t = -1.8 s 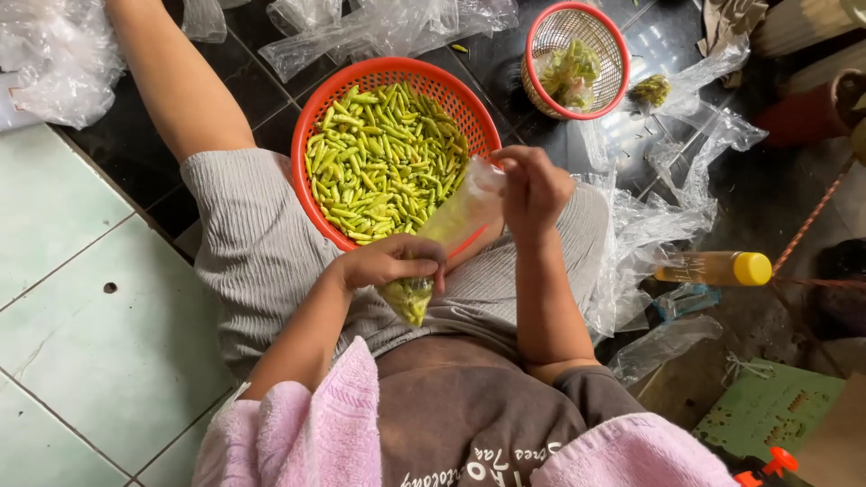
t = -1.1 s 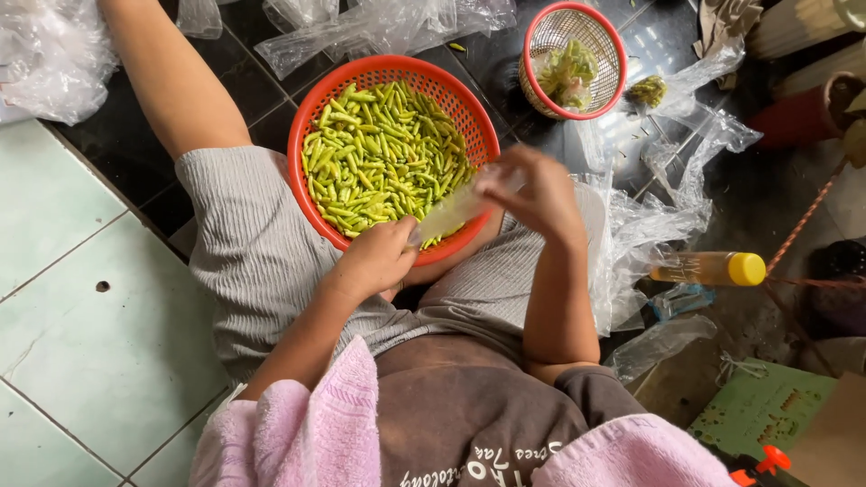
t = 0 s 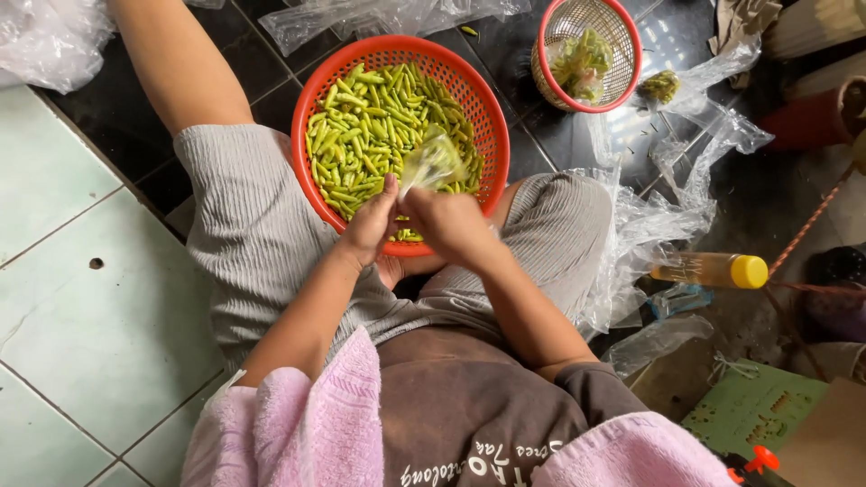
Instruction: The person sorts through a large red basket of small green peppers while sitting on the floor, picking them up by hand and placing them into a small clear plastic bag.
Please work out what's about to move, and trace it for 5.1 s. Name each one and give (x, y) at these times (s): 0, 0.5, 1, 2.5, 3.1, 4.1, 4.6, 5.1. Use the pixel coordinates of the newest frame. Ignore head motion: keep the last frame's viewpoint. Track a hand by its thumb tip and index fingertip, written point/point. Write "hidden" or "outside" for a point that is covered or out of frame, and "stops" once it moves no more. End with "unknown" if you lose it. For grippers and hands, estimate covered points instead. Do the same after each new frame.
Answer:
small clear plastic bag of green peppers: (430, 165) (352, 150) (347, 152) (408, 193) (412, 193) (411, 187) (399, 197) (602, 95)
left hand: (388, 169)/(432, 204) (379, 171)/(392, 170) (377, 165)/(389, 193) (396, 190)/(403, 185) (392, 190)/(397, 174) (404, 189)/(407, 191) (393, 183)/(391, 184) (381, 174)/(376, 167)
right hand: (404, 219)/(416, 213) (414, 198)/(420, 196) (403, 213)/(409, 215) (397, 195)/(400, 179) (401, 184)/(402, 183) (411, 174)/(424, 155) (400, 191)/(400, 207) (634, 91)/(625, 86)

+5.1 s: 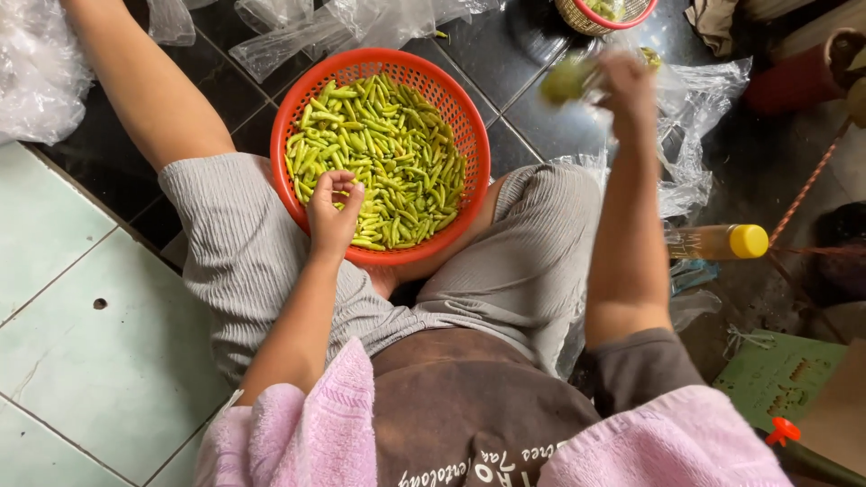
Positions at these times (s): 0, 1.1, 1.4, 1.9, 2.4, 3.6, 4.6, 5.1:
small clear plastic bag: hidden (413, 155) (383, 134) (381, 133) (405, 155) (389, 180) (391, 190) (403, 202)
left hand: (360, 186)/(354, 180) (418, 222)/(394, 183) (400, 218)/(395, 186) (405, 209)/(391, 191) (402, 202)/(391, 199) (373, 201)/(374, 195) (390, 208)/(403, 205) (411, 227)/(412, 225)
right hand: (602, 73)/(593, 69) (419, 164)/(413, 158) (389, 209)/(397, 188) (407, 183)/(407, 171) (399, 188)/(407, 187) (394, 200)/(399, 179) (403, 207)/(395, 190) (431, 207)/(418, 199)

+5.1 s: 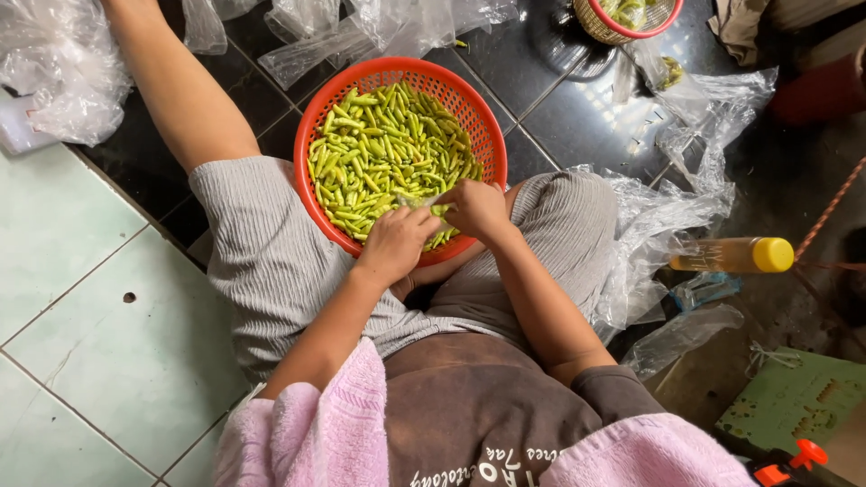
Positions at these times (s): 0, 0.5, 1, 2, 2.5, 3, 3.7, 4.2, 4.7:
small clear plastic bag: (422, 207) (416, 195) (391, 175) (419, 188) (417, 186) (414, 188) (406, 175) (418, 184) (423, 181)
handful of green peppers: hidden hidden hidden (468, 145) (428, 185) (418, 187) hidden hidden hidden
handful of green peppers: hidden hidden hidden hidden hidden hidden hidden (465, 173) (447, 178)
left hand: (430, 232)/(431, 230) (398, 210)/(406, 205) (393, 195)/(391, 191) (416, 209)/(415, 204) (425, 204)/(427, 202) (423, 207)/(423, 209) (411, 196)/(404, 196) (424, 204)/(419, 198) (425, 204)/(421, 199)
right hand: (450, 212)/(437, 204) (409, 175)/(402, 131) (413, 193)/(415, 157) (464, 144)/(459, 129) (421, 201)/(409, 179) (425, 181)/(414, 169) (434, 208)/(436, 176) (451, 187)/(450, 170) (447, 198)/(446, 174)

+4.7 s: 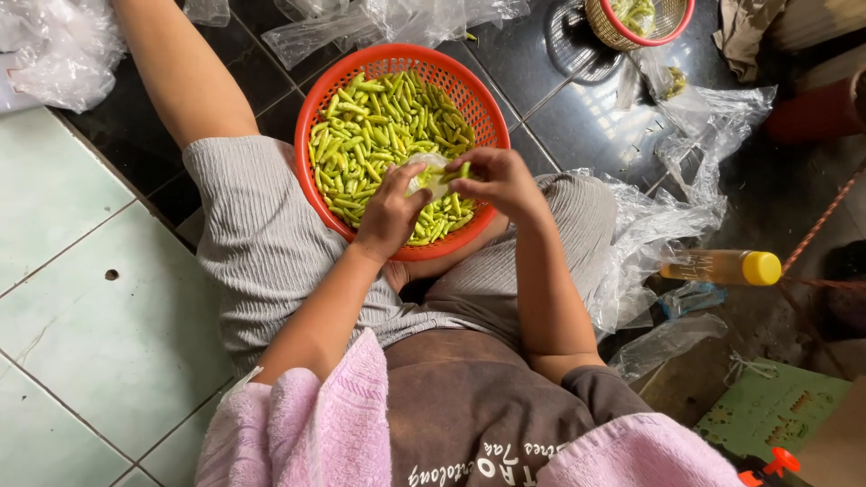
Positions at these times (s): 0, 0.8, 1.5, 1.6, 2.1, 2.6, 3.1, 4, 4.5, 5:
small clear plastic bag: (426, 176) (416, 177) (413, 168) (415, 168) (415, 169) (423, 177) (414, 172) stops
handful of green peppers: (453, 174) (431, 176) hidden hidden hidden hidden hidden hidden hidden hidden
handful of green peppers: hidden hidden hidden hidden (455, 181) (446, 167) (431, 175) hidden hidden hidden
left hand: (426, 199)/(423, 194) (430, 197)/(430, 197) (417, 189)/(411, 189) (418, 189)/(412, 189) (418, 191)/(414, 190) (426, 197)/(424, 195) (428, 196)/(429, 199) (411, 187)/(410, 188) stops
right hand: (452, 194)/(452, 170) (428, 182)/(425, 162) (444, 218)/(439, 187) (442, 202)/(440, 184) (446, 195)/(442, 183) (437, 176)/(442, 152) (422, 185)/(422, 159) (445, 201)/(438, 165) (431, 198)/(438, 174) (420, 201)/(430, 175)

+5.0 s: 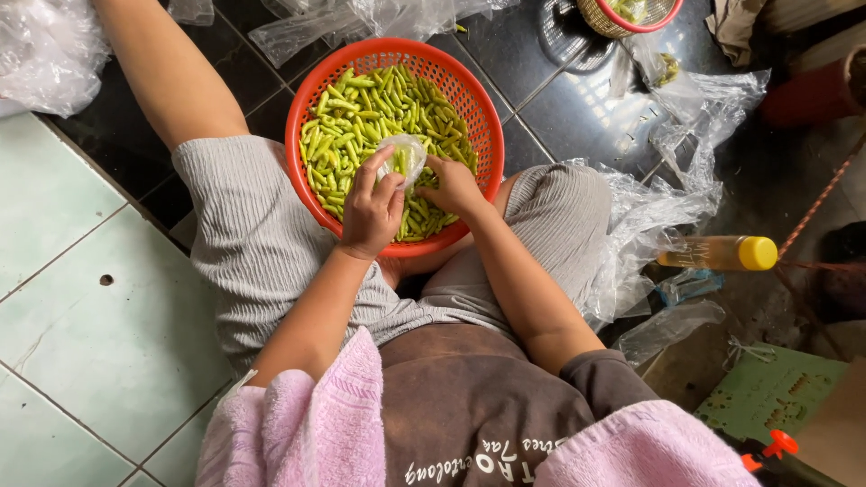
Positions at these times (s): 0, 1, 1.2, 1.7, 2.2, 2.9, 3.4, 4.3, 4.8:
small clear plastic bag: (401, 160) (417, 164) (419, 166) (418, 166) (415, 170) (417, 173) (406, 156) (397, 157) (407, 157)
handful of green peppers: hidden (460, 142) (459, 150) (431, 164) (420, 171) hidden hidden hidden hidden
left hand: (401, 181)/(401, 181) (421, 186)/(417, 185) (427, 187)/(421, 186) (427, 188)/(425, 187) (426, 191)/(424, 188) (433, 193)/(428, 195) (412, 182)/(408, 176) (399, 180)/(397, 180) (413, 181)/(408, 178)
right hand: (413, 194)/(422, 167) (475, 146)/(472, 135) (462, 150)/(454, 142) (433, 165)/(427, 159) (430, 170)/(417, 155) (430, 178)/(435, 155) (440, 232)/(435, 190) (436, 188)/(429, 162) (451, 168)/(445, 140)

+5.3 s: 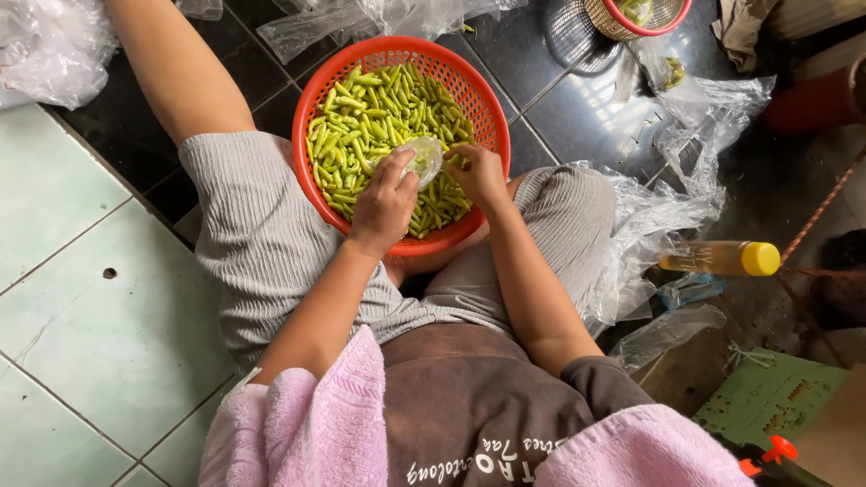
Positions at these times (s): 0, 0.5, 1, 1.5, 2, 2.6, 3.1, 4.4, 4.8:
small clear plastic bag: (421, 161) (428, 168) (426, 164) (421, 161) (420, 161) (426, 170) (434, 165) (442, 194) (435, 201)
left hand: (417, 183)/(413, 179) (429, 190)/(427, 188) (424, 190)/(425, 188) (420, 185)/(417, 184) (420, 185)/(416, 184) (429, 191)/(430, 190) (429, 187)/(418, 184) (447, 227)/(420, 219) (424, 231)/(415, 229)
right hand: (448, 168)/(444, 158) (451, 166)/(451, 149) (460, 151)/(452, 135) (453, 208)/(447, 183) (457, 184)/(445, 161) (427, 184)/(425, 152) (451, 170)/(457, 167) (495, 181)/(521, 142) (488, 175)/(505, 174)

